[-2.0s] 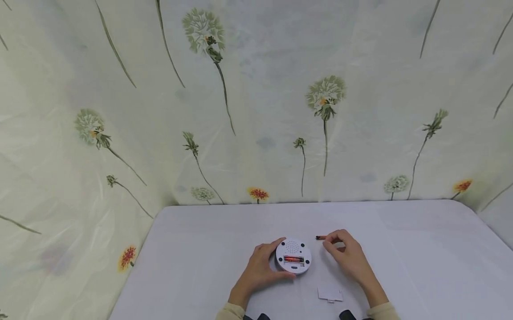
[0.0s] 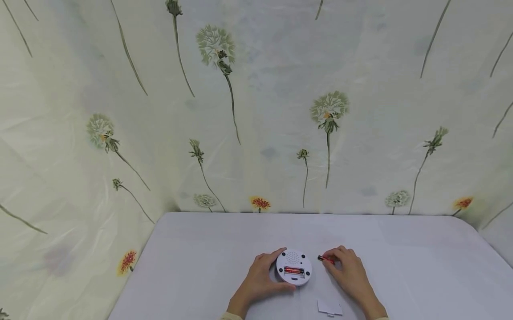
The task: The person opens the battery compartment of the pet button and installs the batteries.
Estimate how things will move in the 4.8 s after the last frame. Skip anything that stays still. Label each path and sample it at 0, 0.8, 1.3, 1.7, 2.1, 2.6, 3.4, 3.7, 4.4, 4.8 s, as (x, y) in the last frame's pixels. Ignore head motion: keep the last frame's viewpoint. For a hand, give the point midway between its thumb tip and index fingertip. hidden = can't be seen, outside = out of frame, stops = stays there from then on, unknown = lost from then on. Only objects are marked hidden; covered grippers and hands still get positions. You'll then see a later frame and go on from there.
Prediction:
red AAA battery: (326, 259) (322, 255) (319, 256) (316, 256) (310, 260) (305, 264) (296, 270) stops
right hand: (330, 255) (325, 254) (323, 254) (319, 255) (316, 257) (309, 262) (303, 268) (302, 269) stops

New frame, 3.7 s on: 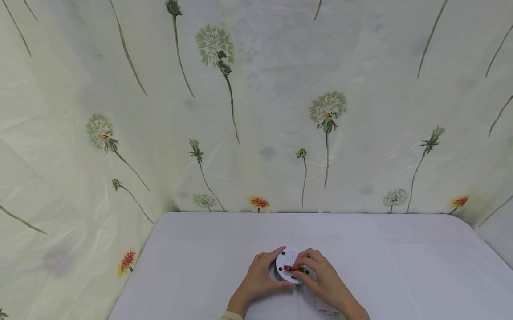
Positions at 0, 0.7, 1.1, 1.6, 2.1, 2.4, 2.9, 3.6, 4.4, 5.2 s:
right hand: (302, 268) (299, 270) (298, 269) (299, 268) (293, 256) stops

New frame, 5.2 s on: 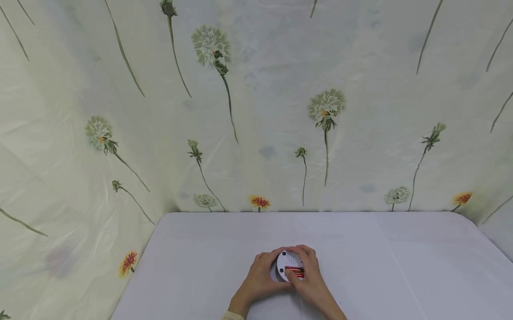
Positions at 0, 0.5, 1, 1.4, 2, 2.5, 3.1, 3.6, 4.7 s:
white battery cover: (329, 306) (329, 306) (329, 306) (329, 306) (329, 306) (329, 306) (328, 302) (329, 299) (329, 278)
right hand: (295, 256) (298, 255) (313, 247) (320, 253) (324, 273) (328, 290) (329, 297) (335, 298) (331, 274)

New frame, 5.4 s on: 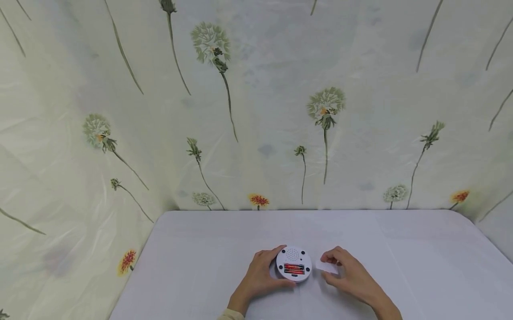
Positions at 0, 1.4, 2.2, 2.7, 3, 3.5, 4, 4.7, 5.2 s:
white battery cover: (327, 268) (302, 267) (296, 268) (297, 268) (297, 268) (295, 268) stops
right hand: (329, 264) (307, 264) (302, 268) (301, 268) (301, 269) (301, 270) (300, 270) (299, 268) (303, 256)

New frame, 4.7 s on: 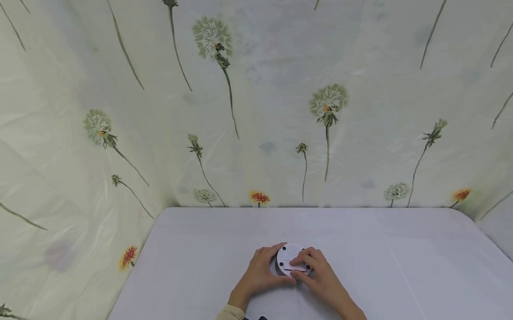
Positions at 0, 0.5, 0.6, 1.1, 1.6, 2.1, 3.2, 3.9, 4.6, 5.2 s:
right hand: (299, 265) (304, 253) (304, 252) (304, 252) (303, 251) (303, 250) (309, 258) (309, 261) (314, 254) (315, 253)

